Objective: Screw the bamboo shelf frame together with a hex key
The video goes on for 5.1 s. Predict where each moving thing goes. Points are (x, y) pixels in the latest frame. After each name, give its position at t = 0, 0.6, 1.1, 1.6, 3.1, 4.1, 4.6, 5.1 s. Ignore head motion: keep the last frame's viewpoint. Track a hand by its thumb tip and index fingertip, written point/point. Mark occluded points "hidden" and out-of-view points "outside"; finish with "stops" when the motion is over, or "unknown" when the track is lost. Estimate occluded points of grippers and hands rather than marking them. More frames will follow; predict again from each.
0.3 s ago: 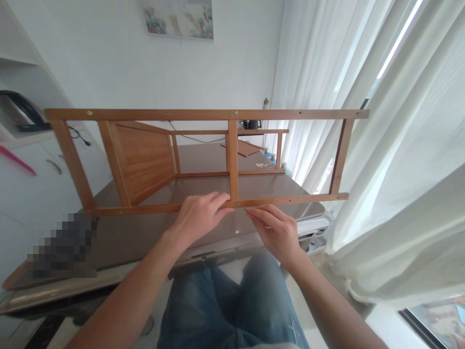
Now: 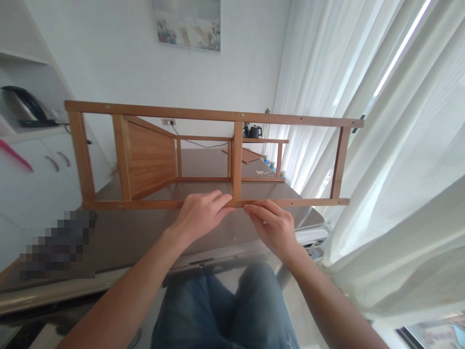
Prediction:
bamboo shelf frame: (229, 158) (226, 156) (226, 157) (227, 157) (230, 157) (218, 163) (214, 177) (211, 179)
small metal hex key: (243, 206) (240, 200) (241, 198) (244, 200) (246, 205) (242, 234) (246, 235) (246, 185)
left hand: (233, 208)/(226, 202) (232, 204)/(225, 201) (233, 203)/(227, 199) (234, 204)/(227, 199) (233, 206)/(228, 201) (229, 235)/(226, 233) (227, 236)/(225, 236) (232, 227)/(229, 223)
right hand: (252, 211)/(244, 209) (250, 204)/(242, 204) (247, 202)/(242, 202) (251, 203)/(250, 201) (252, 208)/(252, 206) (254, 245)/(242, 239) (256, 237)/(246, 235) (264, 189)/(248, 188)

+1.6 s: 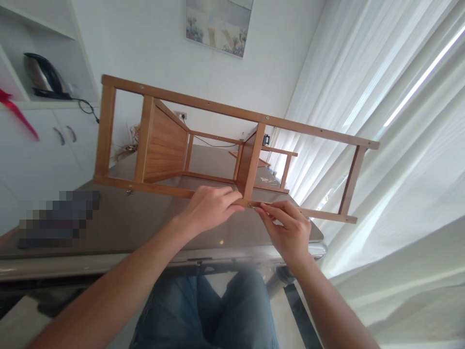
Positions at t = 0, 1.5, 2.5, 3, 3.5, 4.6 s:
bamboo shelf frame: (243, 160) (245, 161) (230, 164) (223, 177) stops
small metal hex key: (255, 205) (255, 210) (245, 238) (251, 240) (262, 191) (259, 182)
left hand: (243, 207)/(236, 201) (241, 209)/(236, 203) (231, 237)/(228, 235) (228, 238)/(225, 238) (235, 229)/(232, 225) (246, 225)/(238, 228)
right hand: (262, 209)/(260, 207) (261, 214)/(261, 212) (256, 252)/(245, 243) (260, 243)/(252, 240) (279, 197)/(265, 194) (277, 184)/(259, 187)

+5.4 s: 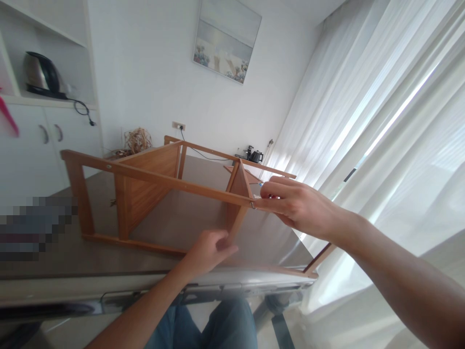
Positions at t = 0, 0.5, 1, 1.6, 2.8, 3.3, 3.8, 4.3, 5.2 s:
bamboo shelf frame: (217, 194) (219, 195) (218, 195) (218, 195) (222, 196) (226, 198) stops
small metal hex key: (254, 205) (254, 204) (255, 203) (257, 205) (268, 210) (266, 210) (264, 208) stops
left hand: (237, 247)/(227, 251) (237, 247)/(224, 252) (237, 247)/(224, 252) (237, 248)/(226, 251) (243, 246)/(233, 256) (242, 251)/(238, 257) (242, 250)/(236, 257) (242, 250)/(236, 256) (249, 235)/(245, 217)
right hand: (269, 199)/(259, 213) (268, 202)/(259, 209) (264, 208)/(259, 206) (265, 211)/(263, 204) (273, 215)/(273, 211) (272, 217)/(271, 217) (267, 214)/(267, 221) (261, 211)/(260, 220) (265, 205)/(251, 211)

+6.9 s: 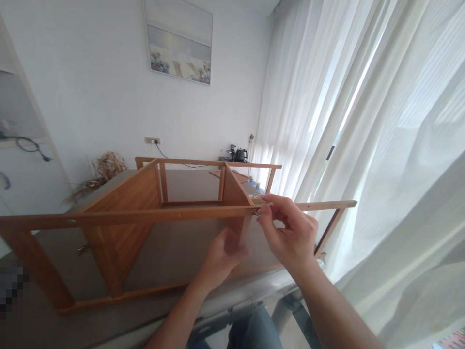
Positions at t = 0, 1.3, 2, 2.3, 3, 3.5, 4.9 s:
left hand: (249, 250)/(237, 244) (249, 249)/(237, 245) (254, 214)/(242, 189) (268, 218)/(256, 207) (264, 214)/(249, 208) (260, 211)/(251, 206) (257, 208)/(250, 205)
right hand: (265, 209)/(263, 200) (261, 226)/(259, 230) (270, 222)/(264, 219) (269, 222)/(264, 219) (268, 222)/(262, 219) (267, 221)/(263, 216) (265, 221)/(270, 215)

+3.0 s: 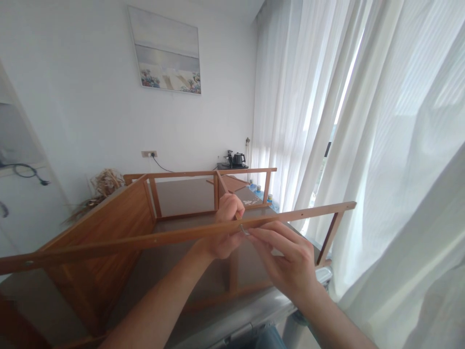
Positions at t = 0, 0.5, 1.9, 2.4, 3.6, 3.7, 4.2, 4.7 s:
left hand: (250, 231)/(237, 222) (247, 226)/(239, 220) (245, 223)/(238, 220) stops
right hand: (256, 239)/(249, 237) (256, 237)/(251, 232) (252, 238)/(257, 231) (262, 235)/(266, 232) (250, 239)/(254, 246) (248, 235)/(256, 249) (258, 232)/(254, 239) (265, 242)/(255, 235)

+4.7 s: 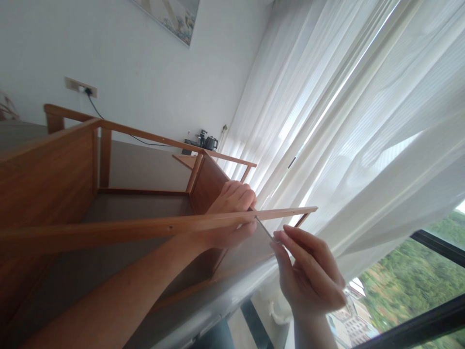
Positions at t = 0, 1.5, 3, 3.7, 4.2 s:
right hand: (278, 242)/(282, 237) (272, 254)/(270, 243) (271, 242)/(276, 234) (271, 242)/(273, 239) (272, 245)/(273, 235)

